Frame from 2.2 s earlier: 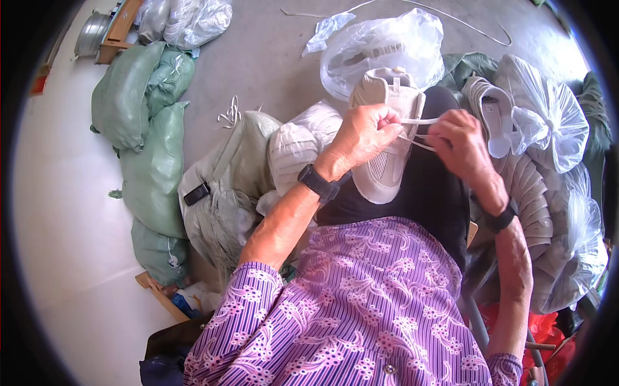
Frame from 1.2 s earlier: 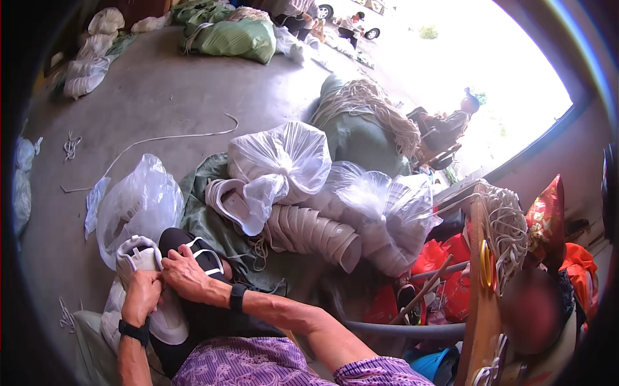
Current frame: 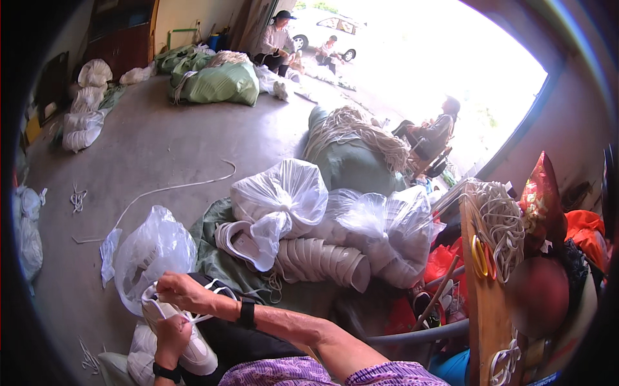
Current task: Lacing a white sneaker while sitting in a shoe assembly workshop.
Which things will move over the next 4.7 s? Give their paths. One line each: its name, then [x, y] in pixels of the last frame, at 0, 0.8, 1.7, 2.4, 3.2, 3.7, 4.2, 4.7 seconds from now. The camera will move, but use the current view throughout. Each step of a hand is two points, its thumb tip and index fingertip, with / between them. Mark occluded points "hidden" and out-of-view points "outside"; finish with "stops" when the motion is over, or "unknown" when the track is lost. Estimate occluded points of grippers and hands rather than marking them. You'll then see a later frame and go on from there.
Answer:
white sneaker: [178, 326] [183, 320] [187, 331] [190, 332] [185, 333] stops
white flat shoelace: [192, 318] [202, 304] [187, 324] [202, 321] [186, 324] stops
left hand: [187, 323]/[187, 322] [206, 319]/[207, 324] [156, 303]/[161, 308] [208, 321]/[202, 317] [118, 328]/[123, 325] unknown
right hand: [163, 295]/[165, 291] [305, 165]/[301, 164] [197, 297]/[195, 291] [194, 305]/[196, 308] [271, 267]/[265, 263] [372, 236]/[370, 228] [288, 262]/[275, 252] [209, 306]/[206, 304]

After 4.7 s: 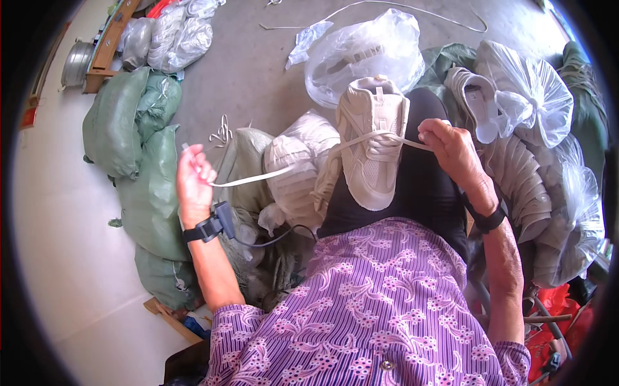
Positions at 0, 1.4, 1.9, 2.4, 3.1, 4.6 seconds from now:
white flat shoelace: [383, 140] [395, 134] [374, 138] [363, 147] [376, 139] [346, 131]
left hand: [188, 152]/[198, 149] [369, 125]/[358, 132] [353, 125]/[345, 132] [351, 132]/[351, 141] [355, 136]/[353, 142] [229, 125]/[236, 107]
right hand: [429, 133]/[426, 129] [414, 135]/[418, 136] [390, 140]/[395, 136] [368, 130]/[364, 125] [394, 125]/[396, 121] [373, 132]/[369, 126]

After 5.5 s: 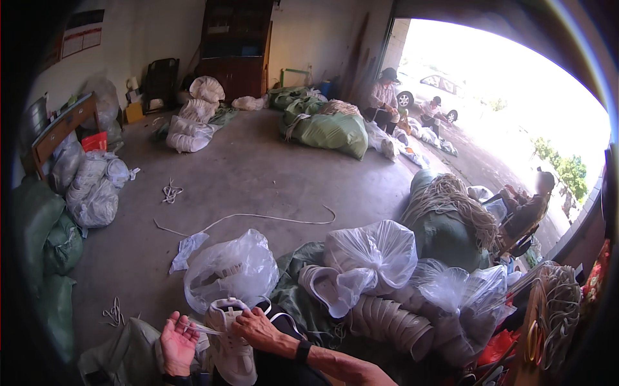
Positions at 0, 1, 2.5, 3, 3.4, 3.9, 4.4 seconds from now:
white flat shoelace: [222, 336] [245, 337] [254, 323] [251, 330] [256, 336] [256, 332] [269, 331]
left hand: [167, 319]/[175, 314] [213, 324]/[221, 327] [250, 335]/[253, 338] [242, 331]/[243, 331] [250, 338]/[249, 333] [263, 337]/[263, 337] [268, 339]/[267, 343]
right hand: [243, 334]/[237, 328] [338, 293]/[338, 290] [264, 338]/[259, 334] [257, 335]/[256, 331] [252, 320]/[250, 318] [259, 304]/[255, 310] [440, 228]/[442, 223]

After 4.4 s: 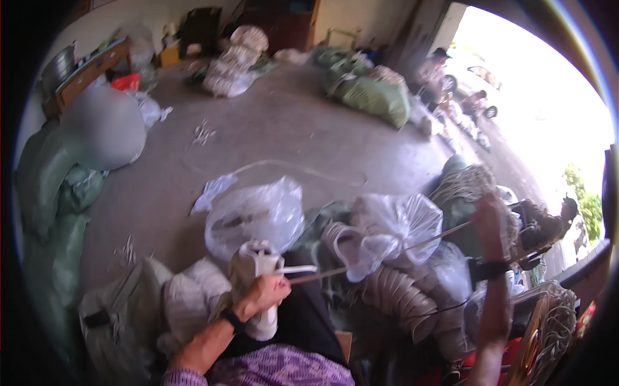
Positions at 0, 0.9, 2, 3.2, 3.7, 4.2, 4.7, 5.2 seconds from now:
white flat shoelace: [292, 280] [267, 274] [275, 275] [264, 276] [248, 280] [257, 280] [260, 282] [266, 282]
left hand: [289, 288]/[288, 292] [264, 279]/[262, 266] [274, 278]/[275, 272] [181, 234]/[193, 242] [114, 224]/[119, 228] [70, 260]/[72, 257] [225, 246]/[223, 243] [246, 248]/[244, 241]
right hand: [473, 213]/[475, 209] [284, 281]/[282, 278] [281, 277]/[284, 270] [307, 274]/[308, 271] [379, 255]/[375, 244] [468, 284]/[468, 268] [287, 269]/[286, 268] [280, 262]/[279, 259]

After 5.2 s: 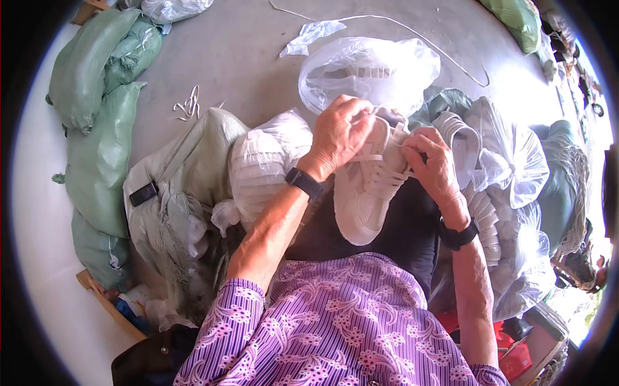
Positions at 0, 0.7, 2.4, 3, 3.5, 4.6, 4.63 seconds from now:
white flat shoelace: [384, 170] [390, 173] [380, 170] [383, 168] [373, 167] [397, 161] [396, 162]
left hand: [370, 118]/[368, 108] [392, 151]/[382, 125] [376, 159]/[373, 158] [221, 87]/[222, 95] [286, 101]/[283, 94] [390, 132]/[376, 148] [389, 133]/[375, 149]
right hand: [409, 150]/[408, 145] [412, 169]/[414, 168] [392, 178]/[393, 176] [429, 183]/[414, 183] [391, 157]/[381, 159] [421, 172]/[422, 161] [419, 172]/[419, 161]

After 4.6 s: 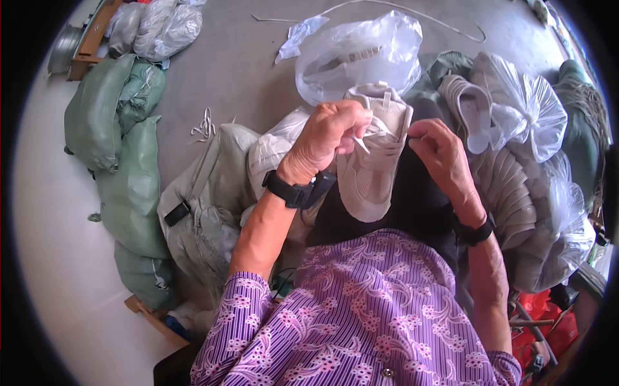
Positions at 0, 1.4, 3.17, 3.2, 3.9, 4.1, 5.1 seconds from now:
left hand: [365, 111]/[356, 130] [284, 101]/[291, 93] [371, 146]/[369, 142] [369, 145]/[367, 141] [367, 134]/[364, 132] [366, 134]/[363, 132] [373, 137]/[369, 133]
right hand: [416, 144]/[414, 133] [404, 126]/[412, 132] [393, 149]/[387, 146] [395, 149]/[390, 145] [401, 154]/[395, 143] stops

